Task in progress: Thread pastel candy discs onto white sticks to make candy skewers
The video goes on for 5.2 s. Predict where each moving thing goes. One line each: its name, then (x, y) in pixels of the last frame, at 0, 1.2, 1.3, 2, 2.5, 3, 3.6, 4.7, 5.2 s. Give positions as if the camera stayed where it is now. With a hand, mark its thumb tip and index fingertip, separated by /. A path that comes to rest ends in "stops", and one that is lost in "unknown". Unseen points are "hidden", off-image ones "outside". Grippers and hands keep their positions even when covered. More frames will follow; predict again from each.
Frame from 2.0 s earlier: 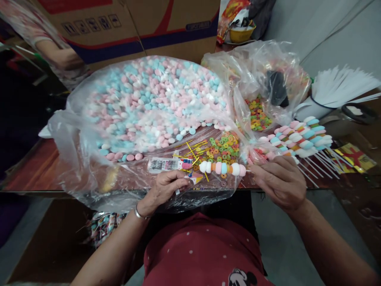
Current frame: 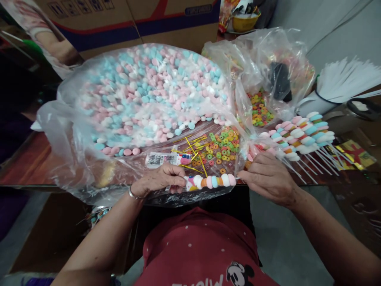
pastel candy skewer: (215, 182) (211, 179) (211, 175) (209, 181) (205, 176) (209, 176) (208, 174) (212, 171) (209, 171)
clear printed candy wrapper: (182, 185) (180, 185) (181, 183) (180, 182) (179, 181) (177, 177) (179, 179) (186, 169) (187, 167)
left hand: (189, 184)/(183, 188) (188, 185)/(181, 188) (187, 184)/(180, 187) (185, 180)/(180, 184) (188, 183)/(180, 186) (182, 175)/(177, 177) (186, 176)/(179, 183) (188, 170)/(188, 173) (190, 168)/(191, 170)
right hand: (243, 176)/(237, 176) (236, 172)/(232, 173) (237, 170)/(233, 172) (236, 174)/(230, 175) (230, 173)/(228, 178) (236, 173)/(232, 176) (234, 173)/(231, 176) (238, 177)/(230, 178) (231, 177)/(225, 178)

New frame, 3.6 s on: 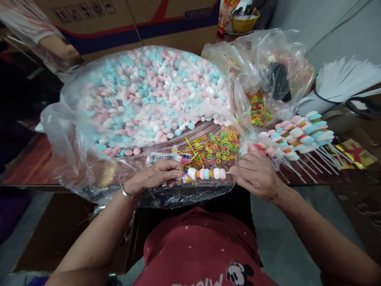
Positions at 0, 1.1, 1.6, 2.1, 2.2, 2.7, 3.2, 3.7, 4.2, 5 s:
pastel candy skewer: (207, 173) (212, 171) (208, 170) (205, 170) (203, 169) (219, 160) (206, 156) (185, 156) (206, 149) (186, 167)
clear printed candy wrapper: (179, 178) (185, 169) (187, 166) (188, 166) (187, 166) (178, 162) (189, 173) (195, 173) (189, 172) (191, 181)
left hand: (186, 176)/(179, 182) (188, 169)/(188, 173) (190, 167)/(191, 170) (191, 169)/(192, 173) (190, 170)/(191, 173) (181, 166)/(178, 169) (192, 175)/(187, 179) (201, 176)/(195, 175) (189, 173)/(185, 179) (197, 175)/(196, 171)
right hand: (234, 172)/(230, 175) (237, 176)/(229, 178) (231, 176)/(225, 177) (224, 174)/(222, 177) (223, 175)/(220, 178) (245, 168)/(237, 168) (228, 169)/(221, 168) (208, 166)/(200, 166) (230, 159)/(222, 157) (212, 173)/(205, 174)

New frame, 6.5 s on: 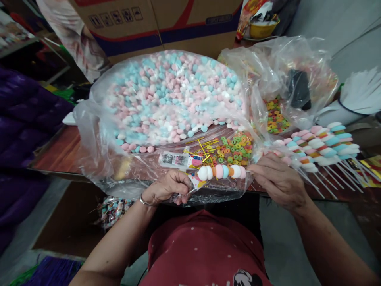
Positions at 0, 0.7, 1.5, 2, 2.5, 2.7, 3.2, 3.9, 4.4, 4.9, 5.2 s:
pastel candy skewer: (222, 172) (219, 173) (216, 185) (210, 195) (208, 191) (215, 183) (211, 170) (204, 173) (204, 172) (204, 169) (196, 164)
clear printed candy wrapper: (191, 183) (188, 182) (190, 191) (192, 197) (193, 189) (194, 177) (189, 159) (189, 164) (197, 165) (198, 163) (192, 158)
left hand: (189, 191)/(189, 194) (184, 189)/(184, 195) (194, 197)/(188, 196) (209, 208)/(206, 201) (216, 154)/(216, 142) (196, 92)/(195, 89) (194, 159)/(190, 140) (187, 148)/(194, 152) (208, 163)/(213, 168) (209, 155)/(208, 154) (203, 150)/(202, 153)
right hand: (253, 172)/(243, 172) (250, 175)/(239, 173) (241, 181)/(235, 183) (231, 193)/(234, 202) (233, 194)/(231, 204) (239, 192)/(235, 201) (229, 186)/(224, 194) (219, 190)/(215, 195) (219, 191)/(213, 191) (214, 185)/(211, 194) (217, 191)/(214, 196)

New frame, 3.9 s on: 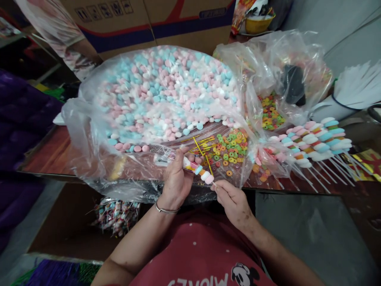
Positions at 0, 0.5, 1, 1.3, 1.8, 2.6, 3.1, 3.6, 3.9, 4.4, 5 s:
pastel candy skewer: (199, 171) (199, 170) (199, 167) (191, 162) (194, 153) (227, 190) (209, 192) (179, 150) (202, 155) (207, 154) (206, 170)
clear printed candy wrapper: (184, 162) (192, 163) (193, 161) (186, 157) (192, 150) (230, 187) (209, 192) (180, 148) (205, 153) (208, 153) (207, 169)
gold twist tie: hidden hidden hidden hidden hidden hidden (209, 166) (202, 157) (196, 165) (197, 168) (195, 164)
left hand: (181, 146)/(189, 150) (202, 161)/(208, 166) (202, 152)/(202, 152) (197, 148)/(197, 151) (209, 159)/(211, 160) (223, 210)/(210, 219) (197, 196)/(201, 200) (176, 166)/(176, 173) (191, 166)/(193, 175) (197, 168)/(194, 171) (202, 178)/(200, 183)
right hand: (214, 187)/(211, 193) (215, 189)/(208, 188) (209, 183)/(207, 192) (212, 188)/(210, 193) (207, 186)/(205, 195) (218, 204)/(205, 197) (212, 186)/(217, 199) (199, 165)/(199, 168) (200, 163)/(197, 167) (199, 168)/(197, 173) (199, 180)/(199, 180)

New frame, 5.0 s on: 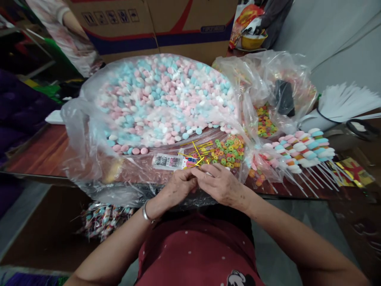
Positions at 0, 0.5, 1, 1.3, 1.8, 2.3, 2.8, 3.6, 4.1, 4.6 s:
pastel candy skewer: (205, 173) (207, 174) (196, 153) (186, 151) (100, 184) hidden hidden hidden hidden hidden
clear printed candy wrapper: (207, 172) (208, 173) (197, 147) (187, 144) (98, 180) hidden hidden hidden hidden hidden
gold twist tie: (194, 168) (201, 168) (192, 167) (185, 166) hidden hidden hidden hidden hidden hidden
clear printed candy wrapper: hidden hidden hidden hidden (173, 162) (173, 162) (182, 164) (202, 173) (216, 185) (215, 181)
left hand: (201, 182)/(199, 187) (199, 177)/(203, 181) (175, 160)/(187, 156) (158, 161)/(182, 176) (118, 240)/(120, 222) unknown
right hand: (199, 184)/(198, 183) (206, 174)/(205, 177) (198, 167)/(191, 168) (193, 167)/(187, 170) (169, 205)/(169, 211) (192, 163)/(191, 166) (200, 162)/(201, 163) (205, 172)/(204, 176) (218, 180)/(229, 193) (304, 175)/(300, 174)

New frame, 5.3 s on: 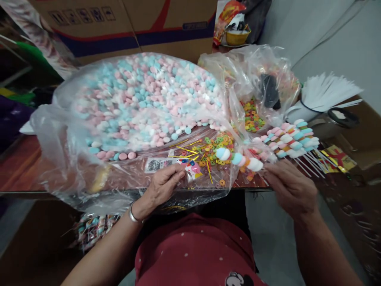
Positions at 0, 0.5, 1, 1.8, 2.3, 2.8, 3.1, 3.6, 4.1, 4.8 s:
clear printed candy wrapper: (185, 172) (176, 172) (176, 174) (181, 184) (179, 188) (186, 217) (184, 224) (185, 230) (176, 223) (185, 219)
pastel candy skewer: (239, 160) (217, 163) (209, 170) (208, 174) (204, 178) (202, 201) (199, 206) (196, 217) (191, 211) (191, 210)
left hand: (184, 173)/(184, 179) (177, 175)/(178, 183) (176, 179)/(181, 183) (181, 182)/(180, 188) (187, 192)/(189, 188) (203, 221)/(203, 203) (203, 232)/(196, 219) (204, 247)/(198, 220) (194, 236)/(186, 224) (196, 239)/(190, 223)
right hand: (265, 172)/(256, 167) (244, 169)/(235, 168) (237, 172)/(228, 172) (231, 170)/(228, 174) (227, 172)/(229, 179) (217, 185)/(219, 193) (214, 187)/(219, 194) (206, 196)/(216, 204) (204, 196)/(216, 200) (200, 192)/(212, 195)

